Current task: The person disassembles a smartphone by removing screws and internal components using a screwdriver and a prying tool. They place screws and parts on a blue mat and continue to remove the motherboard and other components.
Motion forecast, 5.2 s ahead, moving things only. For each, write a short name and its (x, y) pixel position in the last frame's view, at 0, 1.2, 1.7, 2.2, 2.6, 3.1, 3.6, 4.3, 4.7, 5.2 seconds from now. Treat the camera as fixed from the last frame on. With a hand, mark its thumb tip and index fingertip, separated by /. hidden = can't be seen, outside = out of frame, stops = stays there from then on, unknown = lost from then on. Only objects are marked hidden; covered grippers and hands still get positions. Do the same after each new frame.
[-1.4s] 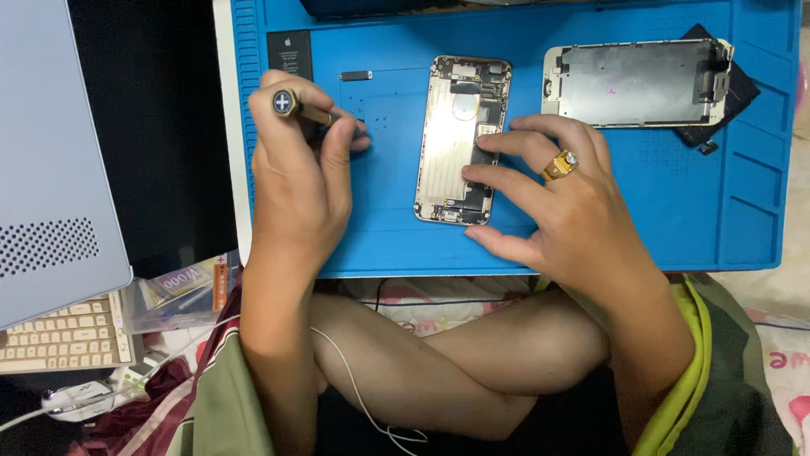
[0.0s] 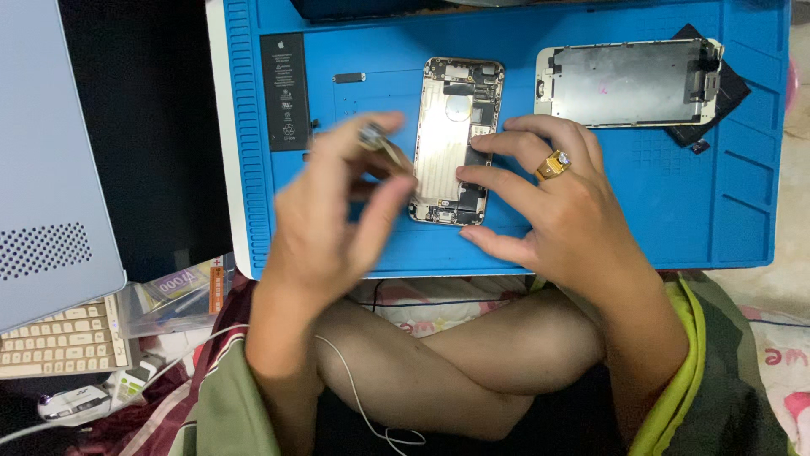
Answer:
gold precision screwdriver: (392, 155) hidden hidden hidden hidden hidden (379, 147) (340, 116) (310, 115) (331, 113)
left hand: (404, 182)/(390, 122) (488, 231)/(512, 214) (470, 220)/(505, 198) (470, 212)/(499, 189) (452, 212)/(499, 196) (467, 212)/(488, 171) (402, 166)/(348, 79) (363, 120)/(341, 107) (338, 113)/(314, 105) (358, 120)/(338, 105)
right hand: (460, 226)/(464, 174) (466, 210)/(466, 174) (468, 208)/(466, 173) (467, 213)/(466, 174) (461, 212)/(466, 174) (455, 215)/(479, 165) (460, 223)/(464, 173) stops

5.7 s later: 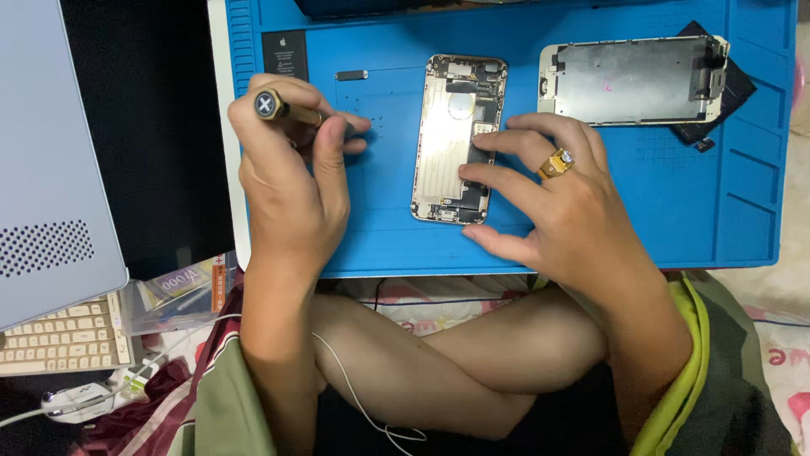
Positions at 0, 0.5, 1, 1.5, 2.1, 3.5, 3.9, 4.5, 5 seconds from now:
gold precision screwdriver: (305, 117) (322, 128) (316, 125) (324, 122) (334, 125) hidden hidden (470, 157) (467, 159)
opened smartphone chassis: (458, 139) (459, 140) (467, 157) (477, 148) (480, 162) (469, 211) stops
left hand: (330, 113)/(306, 106) (342, 126)/(326, 115) (335, 123)/(317, 111) (346, 126)/(313, 99) (353, 129)/(324, 105) (474, 179)/(507, 141) (482, 166)/(496, 125) (468, 159)/(489, 110) (478, 167)/(486, 112)
right hand: (464, 225)/(466, 174) (407, 257)/(407, 192) (458, 223)/(475, 170) (519, 216)/(503, 139) (514, 208)/(513, 125) (502, 250)/(494, 184) (501, 250)/(498, 173) (503, 250)/(496, 178) (500, 252)/(496, 179)

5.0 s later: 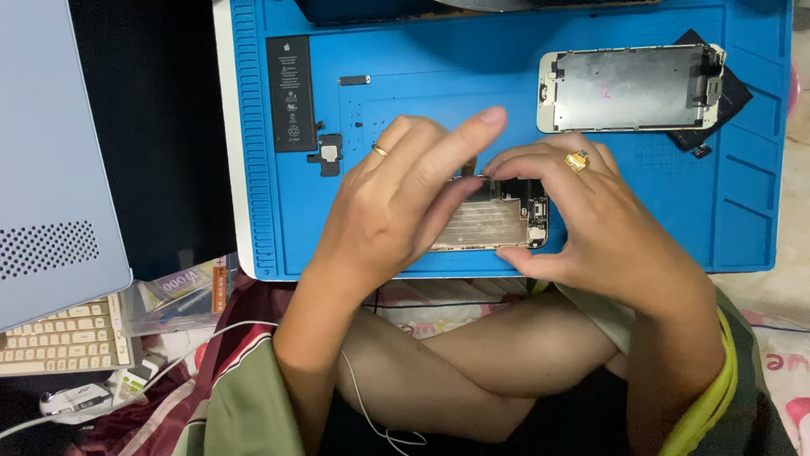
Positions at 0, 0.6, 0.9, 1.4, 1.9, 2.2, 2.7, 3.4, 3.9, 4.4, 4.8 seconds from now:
gold precision screwdriver: (470, 162) (396, 139) (334, 116) (333, 111) (349, 129) (365, 128) (378, 138) (405, 155) (398, 146) (349, 117) (348, 82)
left hand: (480, 170)/(489, 115) (426, 159)/(361, 70) (354, 132)/(335, 103) (355, 123)/(337, 99) (371, 140)/(330, 79) (389, 154)/(340, 77) (395, 161)/(362, 90) (411, 170)/(413, 127) (398, 160)/(400, 103) (380, 136)/(307, 59) (369, 84)/(354, 78)

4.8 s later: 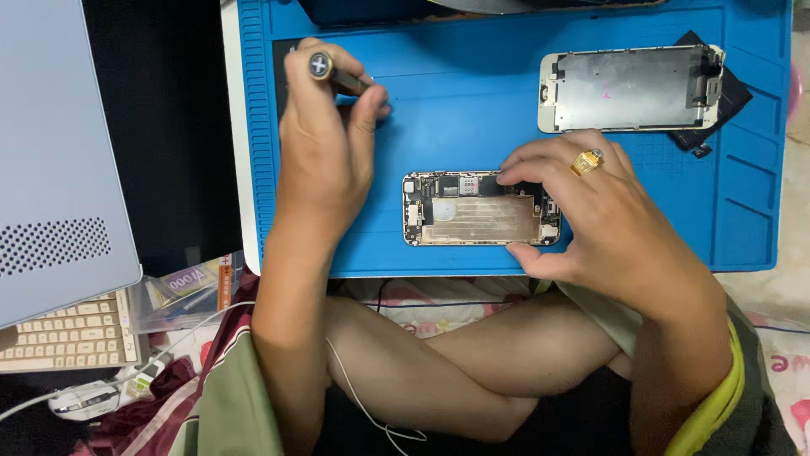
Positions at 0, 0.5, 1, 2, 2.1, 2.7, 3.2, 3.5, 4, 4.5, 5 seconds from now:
gold precision screwdriver: (351, 84) (358, 82) (325, 89) (396, 157) (396, 158) (395, 172) (399, 170) (401, 169) (405, 167) (385, 162) (328, 75)
left hand: (372, 86)/(357, 79) (377, 88)/(366, 73) (354, 90)/(333, 81) (399, 182)/(392, 119) (398, 185)/(408, 140) (413, 184)/(395, 146) (402, 179)/(419, 145) (414, 181)/(416, 141) (409, 179)/(413, 133) (410, 180)/(383, 125) (355, 74)/(329, 62)

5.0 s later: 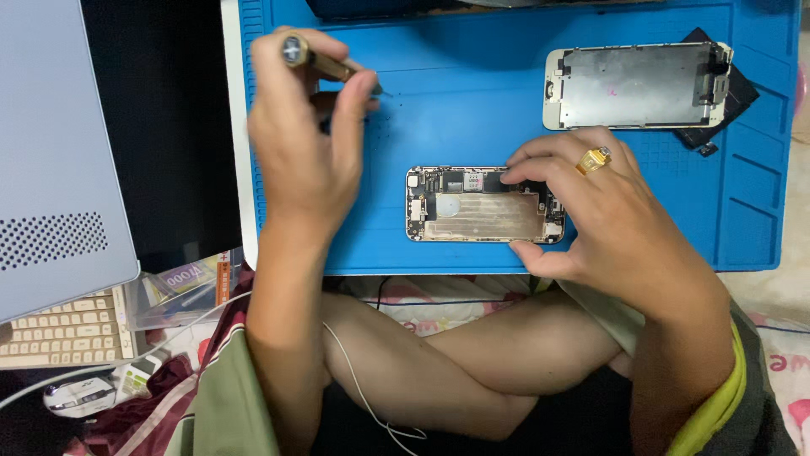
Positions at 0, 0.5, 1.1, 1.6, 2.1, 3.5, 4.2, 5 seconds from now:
gold precision screwdriver: (333, 68) (355, 72) (320, 63) (328, 66) (293, 69) (255, 69) (263, 69) (278, 69)
small silver camera bracket: (414, 180) (414, 180) (414, 180) (414, 180) (414, 180) (402, 109) (397, 86) (392, 95)
left hand: (360, 68)/(334, 56) (377, 73)/(361, 61) (344, 56)/(320, 55) (352, 62)/(330, 58) (317, 61)/(297, 59) (279, 55)/(258, 61) (289, 59)/(268, 59) (303, 59)/(281, 54)
right hand: (519, 248)/(511, 180) (520, 245)/(509, 181) (520, 246)/(509, 180) (520, 245)/(509, 179) (430, 201)/(420, 169) (409, 106)/(437, 102) (417, 80)/(419, 76) (408, 90)/(414, 84)

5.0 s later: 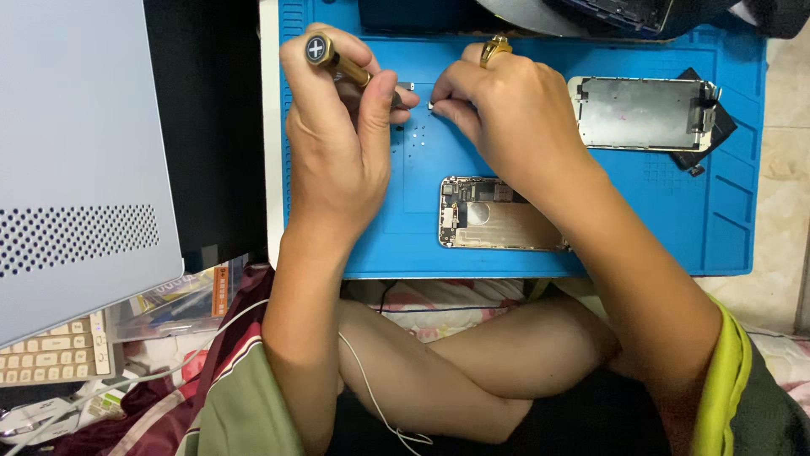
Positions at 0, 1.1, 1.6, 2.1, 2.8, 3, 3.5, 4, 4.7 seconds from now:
small dark camera module: (448, 189) (448, 189) (453, 187) (460, 181) (472, 98) (471, 98) (460, 95) (456, 103) (455, 101)
right hand: (436, 104)/(444, 99) (458, 195)/(463, 182) (456, 195)/(462, 183) (466, 182)/(473, 186) (465, 121)/(480, 110) (472, 119)/(496, 99) (468, 106)/(456, 88) (459, 108)/(462, 94) (465, 95)/(463, 90)

